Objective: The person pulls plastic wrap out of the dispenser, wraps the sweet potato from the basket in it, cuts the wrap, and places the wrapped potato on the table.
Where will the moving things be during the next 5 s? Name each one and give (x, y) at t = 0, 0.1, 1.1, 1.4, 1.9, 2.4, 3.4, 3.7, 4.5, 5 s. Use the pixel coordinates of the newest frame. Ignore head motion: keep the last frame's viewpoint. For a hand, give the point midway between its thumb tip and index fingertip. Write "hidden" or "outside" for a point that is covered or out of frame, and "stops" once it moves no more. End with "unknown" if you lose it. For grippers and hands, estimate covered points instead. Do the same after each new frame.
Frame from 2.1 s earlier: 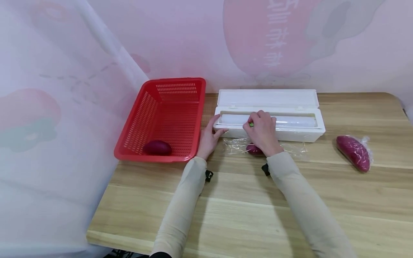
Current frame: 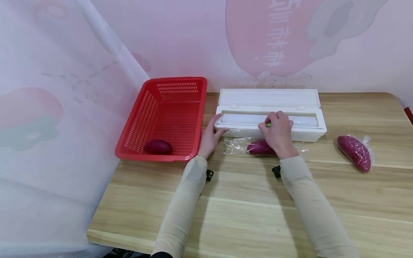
green slide cutter tab: (268, 125) (270, 125) (293, 126) (297, 126) (298, 125) (303, 126) (324, 127) stops
left hand: (216, 121) (216, 121) (216, 121) (217, 120) (216, 120) (216, 121) (216, 120) (216, 120) (219, 124) (225, 130)
right hand: (257, 125) (258, 125) (281, 125) (284, 125) (286, 125) (294, 126) (310, 124) (304, 128) (298, 133) (292, 136)

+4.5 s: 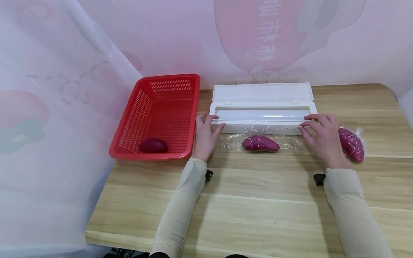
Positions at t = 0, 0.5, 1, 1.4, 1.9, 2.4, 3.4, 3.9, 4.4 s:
left hand: (214, 121) (219, 126) (232, 128) (242, 131) (249, 135) (248, 136) (247, 146) (245, 149) (247, 151)
right hand: (292, 128) (286, 130) (273, 134) (262, 137) (256, 139) (250, 142) (246, 150) (253, 146) (252, 149)

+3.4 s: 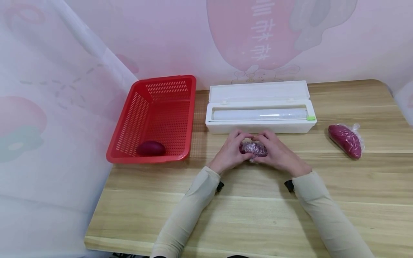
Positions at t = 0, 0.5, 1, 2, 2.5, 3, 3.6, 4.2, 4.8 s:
purple sweet potato in plastic wrap: (254, 148) (254, 149) (254, 149) (253, 150) (252, 150) (254, 151) (282, 146) (322, 144) (327, 144)
left hand: (245, 146) (243, 149) (245, 151) (244, 150) (244, 149) (247, 152) (225, 130) (210, 119) (209, 121)
right hand: (244, 150) (251, 145) (250, 149) (246, 149) (245, 148) (246, 149) (275, 146) (314, 144) (323, 143)

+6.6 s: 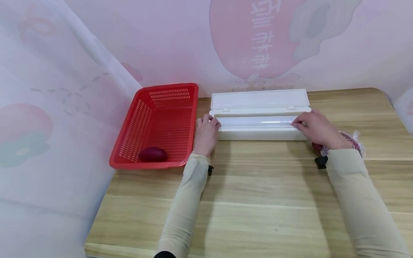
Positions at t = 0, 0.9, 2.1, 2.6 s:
left hand: (212, 124) (210, 121) (213, 116) (211, 113)
right hand: (284, 125) (287, 121) (292, 113) (295, 110)

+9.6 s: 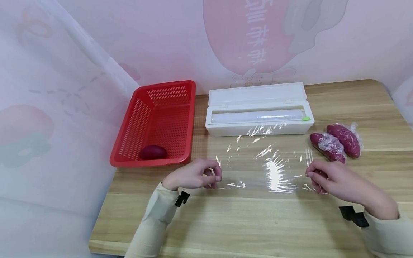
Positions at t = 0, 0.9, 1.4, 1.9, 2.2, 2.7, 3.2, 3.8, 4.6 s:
left hand: (211, 180) (214, 194) (214, 200) (214, 195) (218, 196) (218, 200) (218, 200) (217, 191) (187, 154)
right hand: (299, 176) (296, 191) (296, 199) (291, 194) (291, 199) (293, 203) (292, 203) (294, 191) (297, 137)

